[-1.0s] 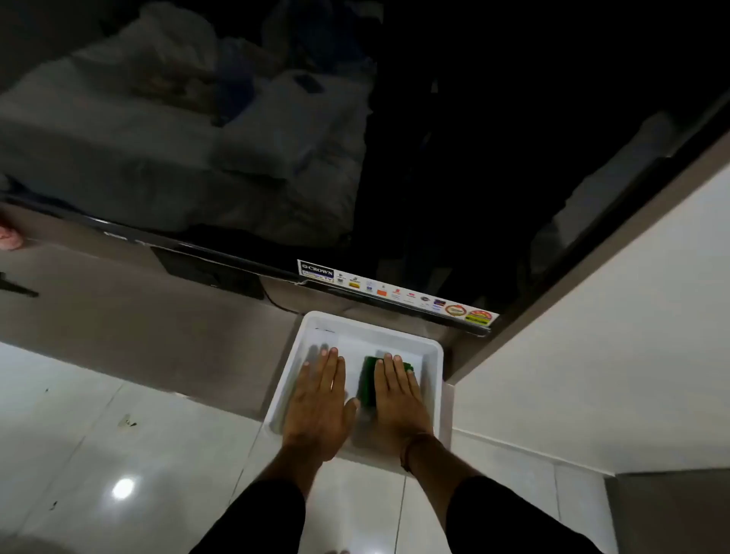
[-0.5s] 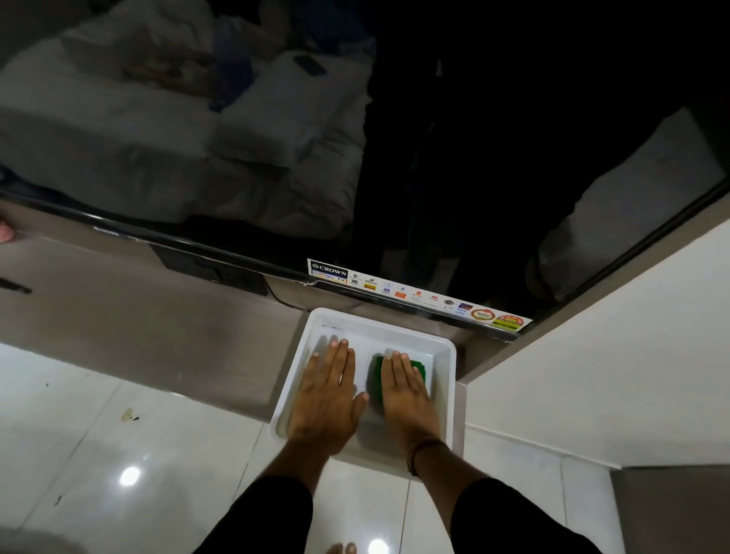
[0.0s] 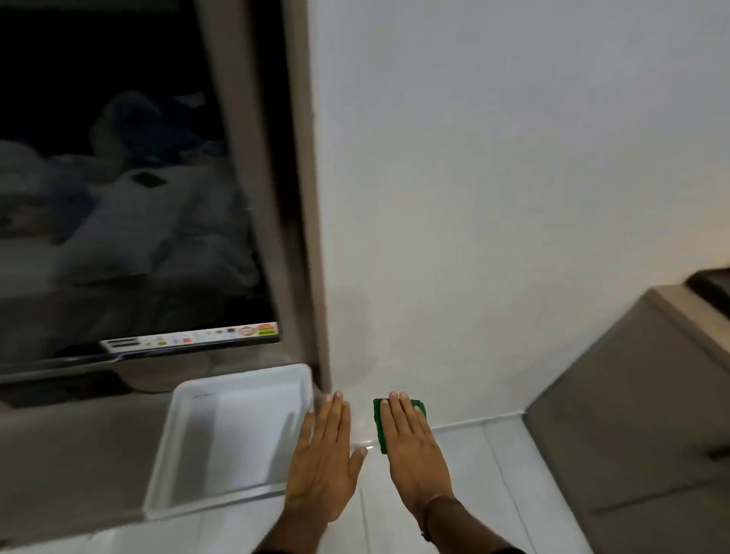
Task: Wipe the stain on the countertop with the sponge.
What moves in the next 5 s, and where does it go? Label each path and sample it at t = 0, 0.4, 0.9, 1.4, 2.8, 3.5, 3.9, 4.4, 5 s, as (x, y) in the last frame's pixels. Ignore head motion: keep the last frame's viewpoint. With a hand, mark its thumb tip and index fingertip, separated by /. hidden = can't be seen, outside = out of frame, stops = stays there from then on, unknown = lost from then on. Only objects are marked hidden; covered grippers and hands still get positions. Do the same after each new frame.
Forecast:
green sponge: (398, 424) (672, 490) outside outside outside outside outside outside outside
left hand: (367, 444)/(347, 400) (640, 490)/(599, 424) outside outside outside outside outside outside outside
right hand: (400, 461)/(388, 411) (676, 507)/(669, 451) outside outside outside outside outside outside outside

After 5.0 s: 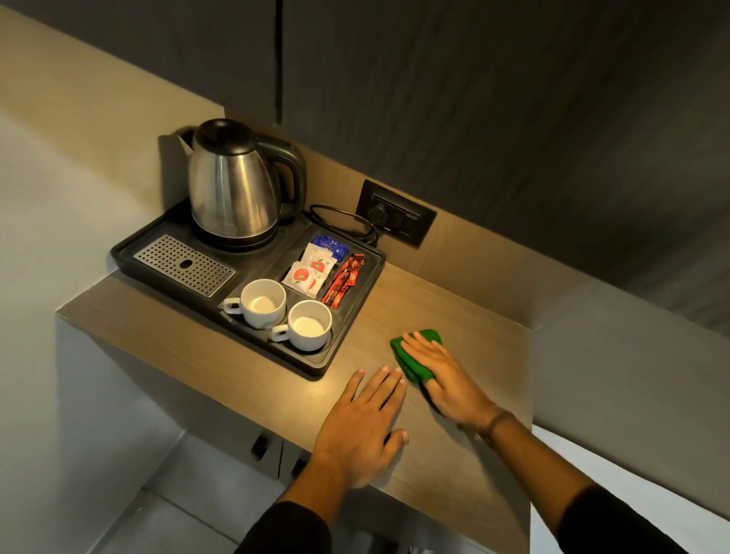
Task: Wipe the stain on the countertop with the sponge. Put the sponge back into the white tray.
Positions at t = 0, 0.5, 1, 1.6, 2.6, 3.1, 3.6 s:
green sponge: (417, 354) (414, 351) (463, 393) (485, 414) outside hidden hidden
left hand: (408, 427)/(403, 377) (408, 428)/(403, 376) (408, 428)/(404, 376) (404, 431)/(399, 379) outside unknown
right hand: (432, 377)/(405, 341) (435, 369)/(411, 331) (474, 416)/(455, 373) (480, 442)/(478, 393) outside unknown

